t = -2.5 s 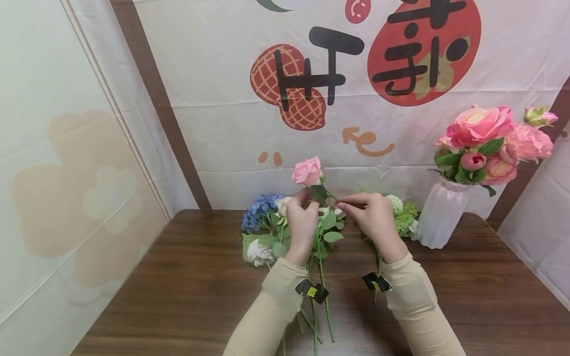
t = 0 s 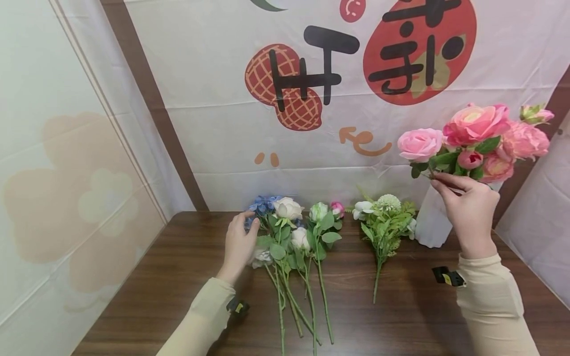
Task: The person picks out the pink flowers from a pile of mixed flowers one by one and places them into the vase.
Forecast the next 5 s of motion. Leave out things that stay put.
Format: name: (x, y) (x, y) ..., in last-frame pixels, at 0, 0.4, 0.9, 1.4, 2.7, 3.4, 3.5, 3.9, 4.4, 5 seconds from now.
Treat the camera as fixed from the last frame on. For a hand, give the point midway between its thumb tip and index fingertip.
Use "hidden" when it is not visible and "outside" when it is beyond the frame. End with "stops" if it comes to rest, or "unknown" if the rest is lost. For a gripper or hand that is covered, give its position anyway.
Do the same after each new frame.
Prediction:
light pink rose: (421, 148) (452, 144) (514, 139) (561, 129) (564, 130) (563, 121) (561, 120) (555, 117) stops
left hand: (244, 216) (235, 213) (227, 211) (229, 213) (213, 226) (200, 229) (198, 229) (193, 230) stops
right hand: (422, 175) (442, 173) (468, 168) (503, 158) (524, 140) (504, 141) (501, 143) (491, 145) stops

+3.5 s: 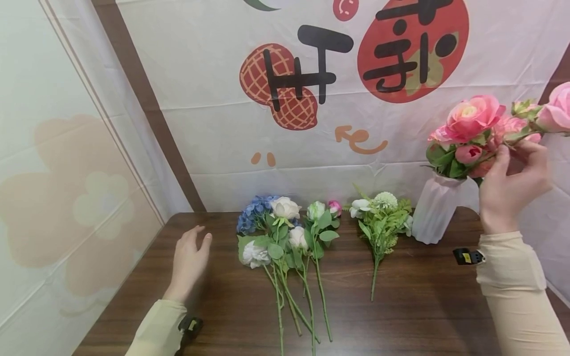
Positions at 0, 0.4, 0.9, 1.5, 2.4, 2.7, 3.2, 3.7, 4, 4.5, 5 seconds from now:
light pink rose: (552, 116) (547, 112) (546, 111) (543, 113) (543, 94) (533, 92) (513, 112) (520, 117) (515, 115) (513, 115) (512, 119)
right hand: (494, 139) (485, 142) (483, 143) (482, 141) (478, 132) (474, 135) (466, 149) (475, 142) (487, 130) (485, 135) (484, 139)

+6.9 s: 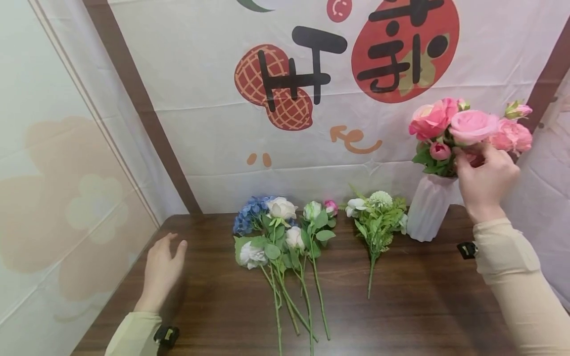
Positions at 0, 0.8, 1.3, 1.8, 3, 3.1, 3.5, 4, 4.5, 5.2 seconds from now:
light pink rose: (473, 129) (468, 138) (470, 142) (474, 140) stops
left hand: (169, 237) (167, 237) (169, 237) (191, 225) (250, 203) (254, 203) (275, 203) (298, 206) (313, 215) (319, 220)
right hand: (452, 150) (446, 158) (447, 159) (463, 157) (418, 172) (409, 176) (380, 189) (367, 196) (364, 196) (360, 190)

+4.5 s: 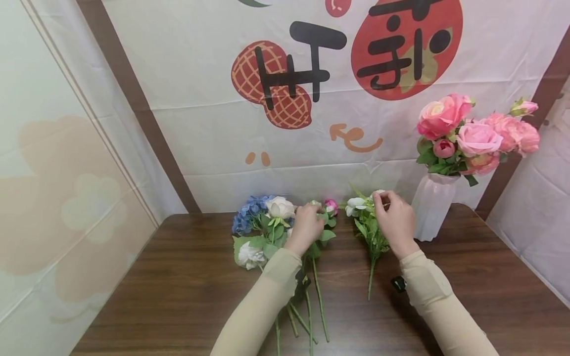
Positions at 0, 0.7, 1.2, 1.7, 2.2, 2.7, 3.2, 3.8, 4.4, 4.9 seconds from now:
magenta rose: (330, 207) (332, 207) (331, 207) (337, 209) (335, 195) (321, 179) (301, 168) (286, 164) (288, 164) (290, 167)
left hand: (312, 214) (319, 219) (315, 220) (313, 219) (318, 209) (308, 194) (296, 182) (289, 176) (294, 175) (297, 177)
right hand: (364, 196) (360, 190) (362, 189) (363, 189) (362, 190) (364, 190) (365, 190) (364, 190) (357, 187) (331, 189)

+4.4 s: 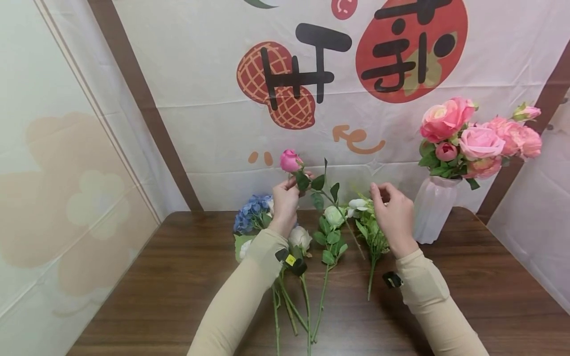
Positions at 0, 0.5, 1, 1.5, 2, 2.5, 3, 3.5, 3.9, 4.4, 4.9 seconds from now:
magenta rose: (291, 164) (294, 167) (300, 173) (301, 177) (305, 179) (309, 179) (316, 175) (333, 167) (355, 158) (373, 155) (393, 151)
left hand: (297, 175) (300, 177) (306, 182) (308, 187) (311, 190) (308, 194) (288, 194) (265, 199) (246, 200) (236, 209) (224, 215)
right hand: (359, 188) (334, 190) (326, 192) (324, 199) (324, 205) (328, 204) (336, 198) (350, 190) (370, 182) (387, 176) (406, 168)

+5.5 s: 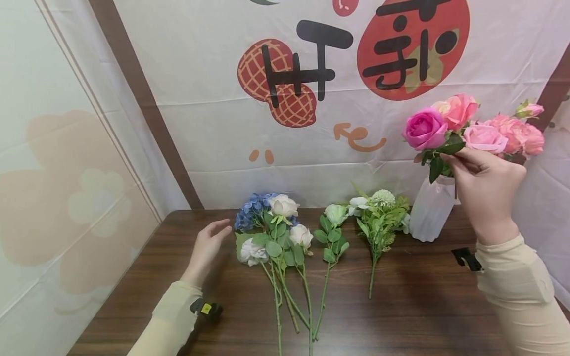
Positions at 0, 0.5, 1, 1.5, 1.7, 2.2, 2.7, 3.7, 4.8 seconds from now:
magenta rose: (426, 132) (448, 119) (463, 112) (515, 114) (540, 114) (556, 106) (550, 110) (560, 104) (567, 98)
left hand: (217, 223) (212, 227) (199, 229) (193, 229) (193, 229) stops
right hand: (433, 148) (448, 135) (457, 130) unknown

